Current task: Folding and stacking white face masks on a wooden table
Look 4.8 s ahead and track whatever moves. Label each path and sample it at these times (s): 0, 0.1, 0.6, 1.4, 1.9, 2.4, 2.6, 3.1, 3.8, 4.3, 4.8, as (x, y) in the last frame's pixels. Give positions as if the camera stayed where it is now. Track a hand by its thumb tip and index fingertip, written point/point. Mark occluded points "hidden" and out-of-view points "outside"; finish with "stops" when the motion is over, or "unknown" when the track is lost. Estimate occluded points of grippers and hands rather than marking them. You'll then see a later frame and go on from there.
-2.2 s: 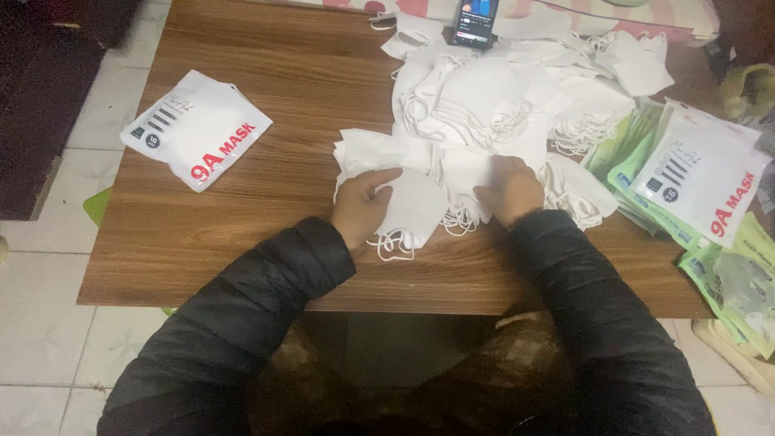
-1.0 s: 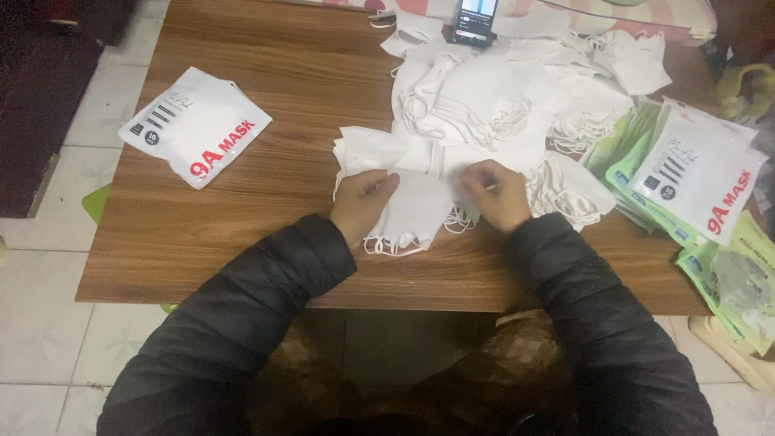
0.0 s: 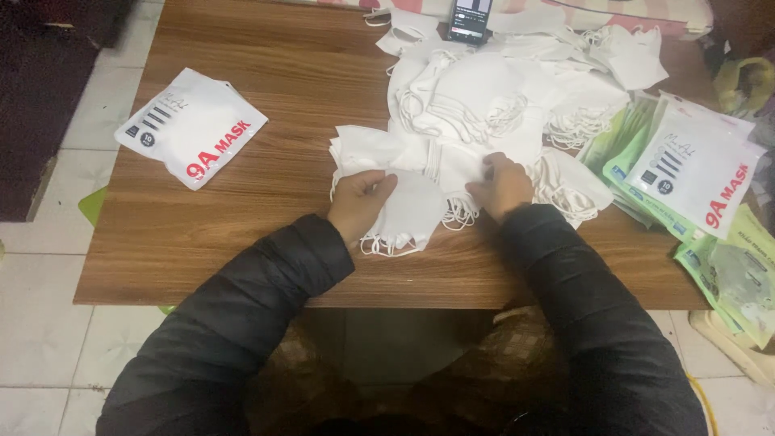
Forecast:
white face mask: (464, 173) (464, 172) (466, 158) (423, 212) (416, 213) hidden hidden hidden hidden hidden hidden
left hand: (398, 179)/(395, 178) (397, 180)/(394, 177) (380, 172)/(383, 172) (402, 181)/(401, 180) (403, 181)/(403, 179) (401, 178)/(402, 178) stops
right hand: (470, 188)/(485, 164) (470, 186)/(482, 168) (478, 160)/(481, 155) (426, 196)/(427, 198) (421, 197)/(420, 198) (468, 187)/(487, 153) (471, 186)/(490, 153) (484, 164)/(487, 151) (478, 177)/(482, 170) (471, 186)/(485, 163) (468, 188)/(475, 169)

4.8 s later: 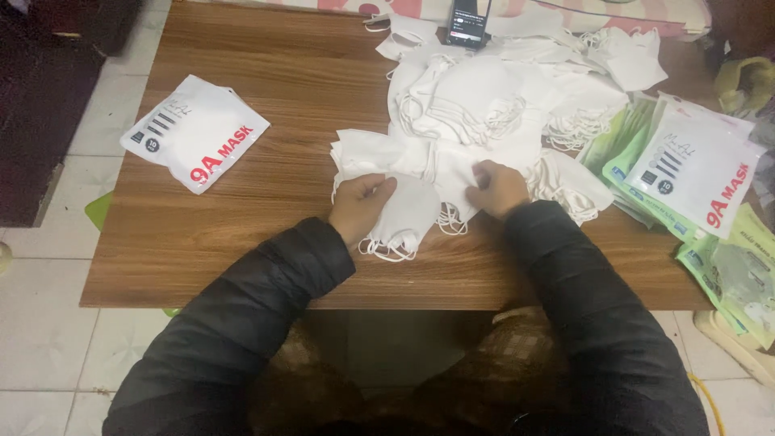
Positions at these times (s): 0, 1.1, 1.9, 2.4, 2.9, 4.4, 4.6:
white face mask: (458, 177) (416, 208) (408, 208) hidden hidden hidden hidden
white face mask: hidden hidden hidden (459, 173) (459, 179) (421, 203) (417, 206)
right hand: (469, 190)/(476, 171) (424, 203)/(425, 197) (458, 186)/(466, 168) (464, 189)/(485, 162) (468, 172)/(479, 161) (433, 189)/(435, 185) (428, 192)/(431, 190)

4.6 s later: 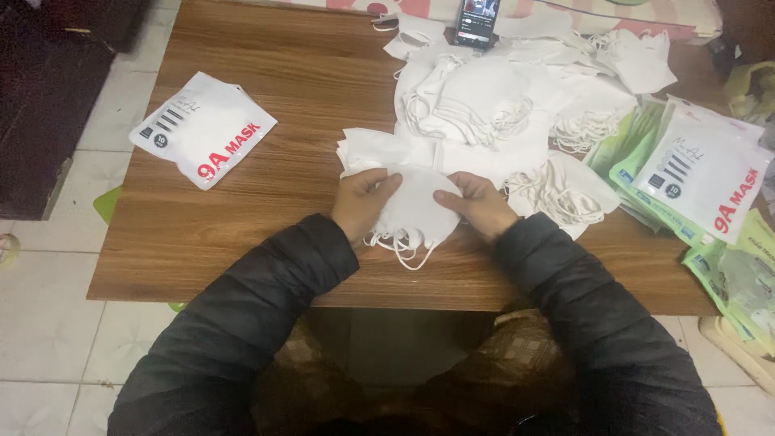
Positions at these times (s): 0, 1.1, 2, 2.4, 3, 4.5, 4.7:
white face mask: hidden (463, 174) (465, 174) (470, 157) (434, 197) (421, 201) hidden
white face mask: hidden hidden hidden hidden hidden (462, 165) (472, 151)
right hand: (433, 193)/(435, 191) (475, 188)/(490, 166) (483, 177)/(489, 178) (504, 152)/(505, 139) (452, 187)/(450, 175) (483, 163)/(485, 158) (497, 148)/(503, 143)

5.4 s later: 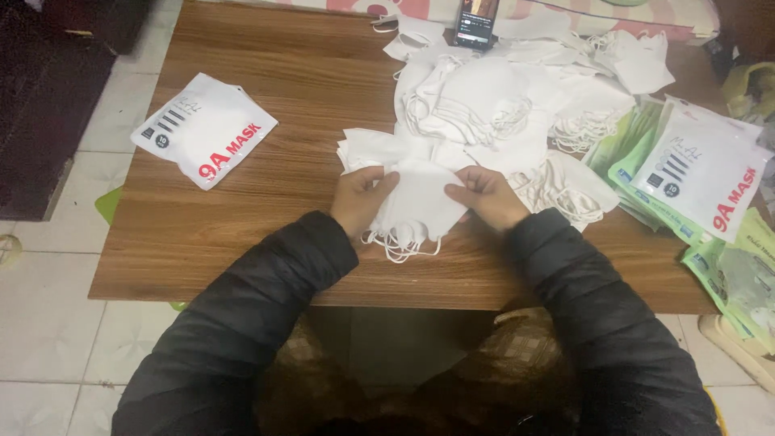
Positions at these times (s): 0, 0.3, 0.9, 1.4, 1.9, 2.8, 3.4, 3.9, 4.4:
white face mask: hidden hidden (459, 173) (460, 177) (473, 162) (425, 203) (419, 199) hidden hidden
white face mask: hidden hidden hidden hidden hidden hidden (457, 170) (464, 161) (440, 194)
right hand: (443, 187)/(445, 186) (435, 192)/(439, 191) (460, 193)/(477, 166) (473, 179)/(482, 172) (503, 143)/(510, 139) (440, 182)/(445, 180) (464, 196)/(480, 172) (495, 153)/(496, 151) (467, 170)/(469, 162)

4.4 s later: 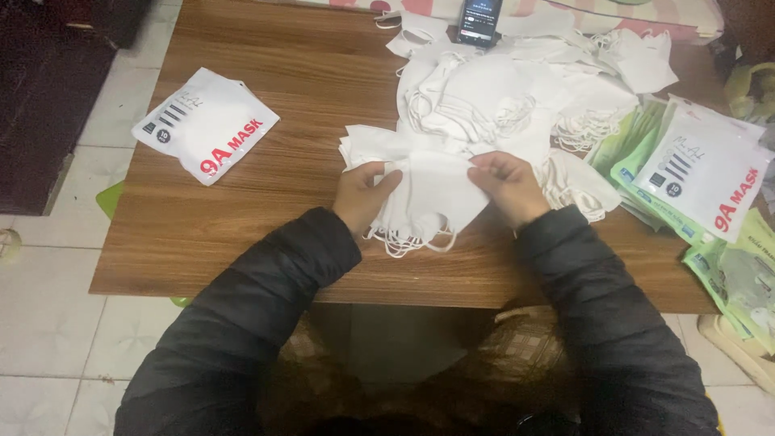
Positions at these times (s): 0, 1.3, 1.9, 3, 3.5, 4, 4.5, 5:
stack of white face masks: (409, 208) (424, 213) (438, 196) (434, 189) (429, 184) (439, 204) (476, 190) (476, 190)
white face mask: (442, 194) (430, 207) (456, 176) (325, 149) (305, 157) (284, 145) (297, 149) (305, 156)
left hand: (402, 173)/(400, 168) (396, 184)/(411, 183) (431, 163)/(420, 155) (292, 135)/(295, 147) (260, 137)/(260, 131) (233, 120)/(237, 116) (249, 128)/(250, 114) (270, 135)/(282, 134)
right hand: (470, 170)/(472, 161) (458, 192)/(477, 167) (480, 161)/(481, 155) (471, 167)/(471, 159) (387, 213)/(392, 172) (402, 201)/(421, 180) (359, 179)/(384, 128) (396, 160)/(400, 156)

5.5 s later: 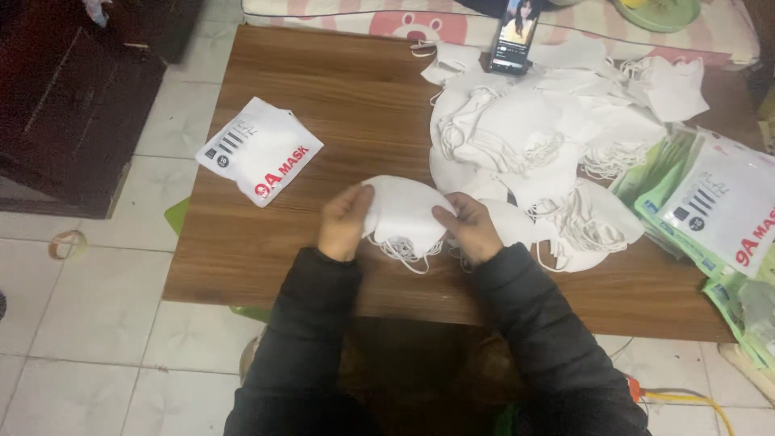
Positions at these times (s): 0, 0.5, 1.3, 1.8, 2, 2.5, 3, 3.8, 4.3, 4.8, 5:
white face mask: (395, 208) (403, 214) (384, 209) (403, 230) (403, 232) (403, 242) (401, 235) (339, 187) (350, 192) (391, 221) (396, 227)
white face mask: (412, 214) (411, 218) (395, 213) hidden hidden hidden hidden hidden hidden hidden hidden
white face mask: hidden hidden hidden hidden hidden hidden hidden (405, 212) (405, 216) (409, 227) (407, 229)
left hand: (372, 188)/(378, 181) (386, 195)/(392, 189) (357, 187)/(366, 184) (389, 201)/(401, 205) (392, 204)/(404, 210) (393, 208)/(406, 214) (388, 199)/(397, 200) (300, 174)/(304, 163) (319, 177)/(322, 166) (372, 194)/(378, 187) (376, 197)/(384, 189)
right hand: (433, 208)/(434, 206) (426, 211)/(427, 210) (421, 176)/(427, 160) (415, 203)/(412, 196) (408, 207)/(405, 197) (403, 211)/(401, 201) (406, 208)/(406, 206) (409, 208)/(415, 182) (411, 201)/(416, 197) stops

